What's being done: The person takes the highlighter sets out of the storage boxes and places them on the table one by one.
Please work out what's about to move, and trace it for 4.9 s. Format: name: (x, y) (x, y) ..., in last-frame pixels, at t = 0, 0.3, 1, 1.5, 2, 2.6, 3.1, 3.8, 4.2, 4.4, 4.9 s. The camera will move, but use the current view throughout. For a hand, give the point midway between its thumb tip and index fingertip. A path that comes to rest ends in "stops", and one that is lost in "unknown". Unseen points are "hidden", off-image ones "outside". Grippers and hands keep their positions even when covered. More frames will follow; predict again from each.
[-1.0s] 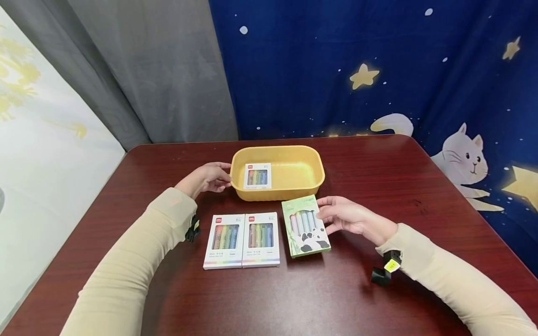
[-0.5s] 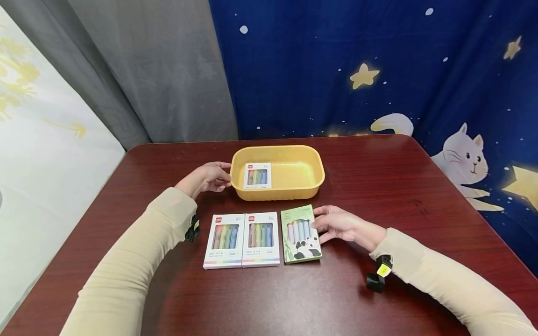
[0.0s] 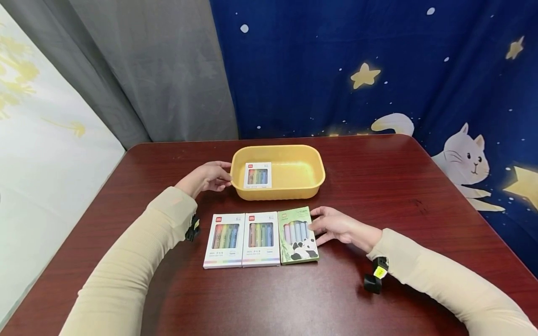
right hand: (304, 222) (305, 222) (304, 222) (303, 222) (303, 223) (301, 222) (300, 222) (301, 221) (300, 216) (299, 207) (290, 176)

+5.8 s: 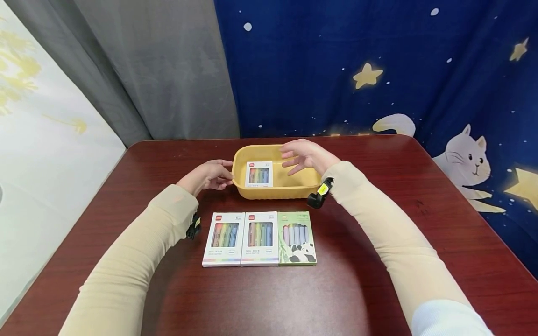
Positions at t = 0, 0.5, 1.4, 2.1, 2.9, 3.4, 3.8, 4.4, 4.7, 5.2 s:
white highlighter set: (259, 175) (259, 175) (258, 175) (256, 172) (256, 171) (259, 167) (266, 163) (283, 152) (298, 145) (321, 152)
right hand: (276, 148) (270, 157) (265, 163) (260, 167) (258, 168) (262, 163) (270, 157) (289, 145) (306, 139) (328, 146)

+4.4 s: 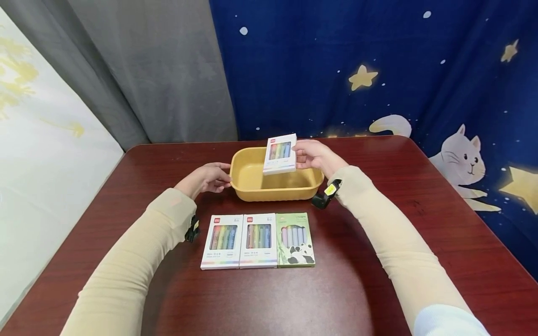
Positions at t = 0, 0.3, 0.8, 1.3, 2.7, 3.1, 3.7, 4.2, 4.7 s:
white highlighter set: (280, 154) (295, 148) (317, 153) (334, 170) (340, 221) (336, 230) (332, 233) stops
right hand: (286, 147) (303, 141) (324, 147) (339, 162) (344, 210) (341, 220) (339, 224) stops

